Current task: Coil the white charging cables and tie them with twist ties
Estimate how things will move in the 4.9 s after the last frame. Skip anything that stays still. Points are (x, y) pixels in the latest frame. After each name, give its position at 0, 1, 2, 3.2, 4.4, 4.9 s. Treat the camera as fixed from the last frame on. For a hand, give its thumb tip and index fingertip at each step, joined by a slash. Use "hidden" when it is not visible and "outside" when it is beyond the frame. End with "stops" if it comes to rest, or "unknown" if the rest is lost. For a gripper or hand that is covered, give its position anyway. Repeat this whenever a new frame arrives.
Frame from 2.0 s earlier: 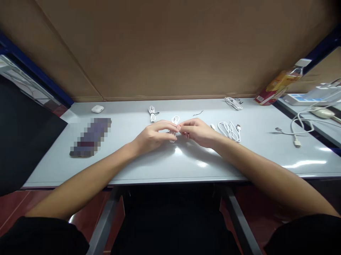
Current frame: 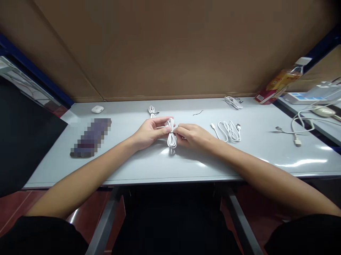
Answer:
white charging cable: (172, 133) (171, 132) (174, 132) (171, 123) (158, 112) (158, 112)
white charging cable: (228, 131) (228, 131) (228, 131) (228, 131) (192, 142) (192, 138)
left hand: (173, 129)/(175, 119) (172, 129)/(174, 114) (174, 128)/(175, 122) (175, 131)/(171, 118) (178, 141)/(176, 135) (178, 144)/(175, 144)
right hand: (176, 136)/(175, 140) (174, 131)/(179, 139) (178, 130)/(179, 131) (183, 136)/(181, 130) (189, 131)/(186, 124) (196, 125)/(196, 123)

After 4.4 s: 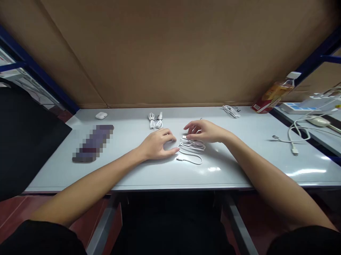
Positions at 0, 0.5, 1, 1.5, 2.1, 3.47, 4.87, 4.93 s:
white charging cable: (191, 149) (190, 145) (178, 140) (176, 143) (174, 142) (177, 140) (175, 138) (175, 138)
left hand: (177, 148)/(176, 142) (177, 151)/(175, 151) (173, 137)/(172, 128) (176, 143)/(178, 137) (173, 138)/(174, 128) (141, 134)/(145, 132) (174, 142)/(175, 138) (175, 141)/(174, 138)
right hand: (188, 138)/(186, 132) (195, 133)/(195, 131) (184, 137)/(183, 131) (180, 140)/(181, 137) (184, 138)/(182, 136) unknown

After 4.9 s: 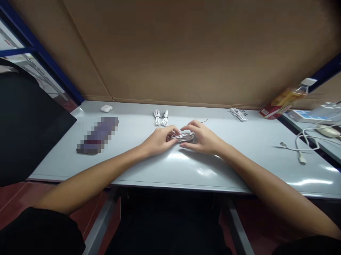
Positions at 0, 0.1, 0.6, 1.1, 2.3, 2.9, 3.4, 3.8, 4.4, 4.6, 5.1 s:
white charging cable: (184, 137) (184, 137) (183, 139) (183, 140) (187, 142) (177, 129) (174, 124) (175, 124) (181, 133) stops
black twist tie: (204, 121) (204, 121) (204, 121) (204, 121) (204, 121) (203, 120) (175, 125) hidden hidden hidden (174, 135)
left hand: (180, 140)/(181, 137) (180, 140)/(179, 137) (180, 141)/(183, 137) (183, 145)/(185, 143) (182, 142)/(180, 142) (178, 134)/(173, 139) (175, 129)/(173, 133) (172, 123)/(169, 135) (181, 130)/(171, 141) (181, 129)/(173, 140) (179, 127)/(175, 133)
right hand: (181, 144)/(182, 134) (181, 147)/(180, 135) (180, 147)/(179, 140) (184, 144)/(182, 143) (183, 136)/(187, 151) (205, 120)/(207, 123) (176, 124)/(178, 130) (174, 128)/(175, 132) (174, 142)/(174, 126) (174, 147)/(174, 126) (176, 139)/(177, 127)

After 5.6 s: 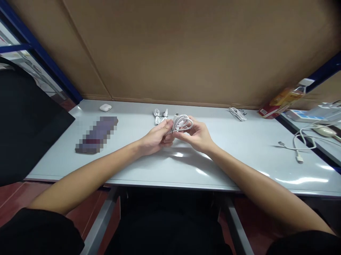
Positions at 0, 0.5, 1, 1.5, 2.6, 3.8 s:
white charging cable: (179, 125) (179, 125) (181, 127) (179, 130) (174, 133) (175, 128)
left hand: (176, 119)/(176, 127) (177, 119)/(177, 128) (179, 121)/(178, 128) (183, 133)/(179, 135) (176, 135)/(181, 120) (177, 130)/(179, 116)
right hand: (174, 134)/(175, 131) (172, 135)/(172, 132) (173, 136)/(175, 134) (175, 137)/(180, 141) (178, 135)/(178, 141) (181, 129)/(178, 134)

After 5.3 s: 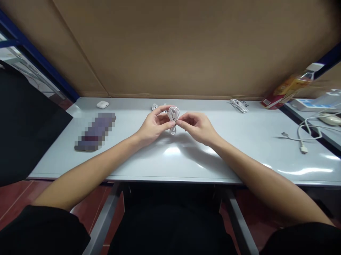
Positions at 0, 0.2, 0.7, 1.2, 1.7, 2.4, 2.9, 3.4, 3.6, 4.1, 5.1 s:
white charging cable: (164, 108) (164, 108) (164, 108) (164, 108) (164, 108) (164, 108) (164, 108) (164, 108) (164, 108) (164, 108) (169, 115)
white charging cable: (173, 120) (173, 120) (173, 121) (174, 122) (174, 121) (170, 121) (171, 125) (172, 125) (174, 130) (175, 128) (180, 119)
black twist tie: (176, 122) (175, 122) (174, 125) hidden hidden (172, 126) (173, 127) (174, 128) (175, 128) (176, 130) hidden
tied white cable bundle: (155, 108) (155, 108) (155, 108) (155, 108) (155, 108) (155, 108) (155, 108) (155, 108) (155, 108) (155, 108) (162, 113)
left hand: (176, 124)/(174, 109) (175, 123)/(173, 108) (176, 125)/(175, 110) (177, 125)/(174, 112) (177, 126)/(173, 107) (173, 126)/(171, 108) (174, 125)/(173, 115) (177, 130)/(178, 124) (175, 131)/(178, 136) (176, 130)/(174, 114) (170, 124)/(174, 123)
right hand: (177, 122)/(178, 126) (177, 123)/(178, 127) (179, 126)/(176, 128) (182, 124)/(179, 130) (174, 125)/(179, 132) (179, 127)/(178, 124) (180, 125)/(176, 131) (176, 125)/(181, 133) (176, 128)/(182, 133) (180, 130)/(180, 134) (179, 127)/(176, 122)

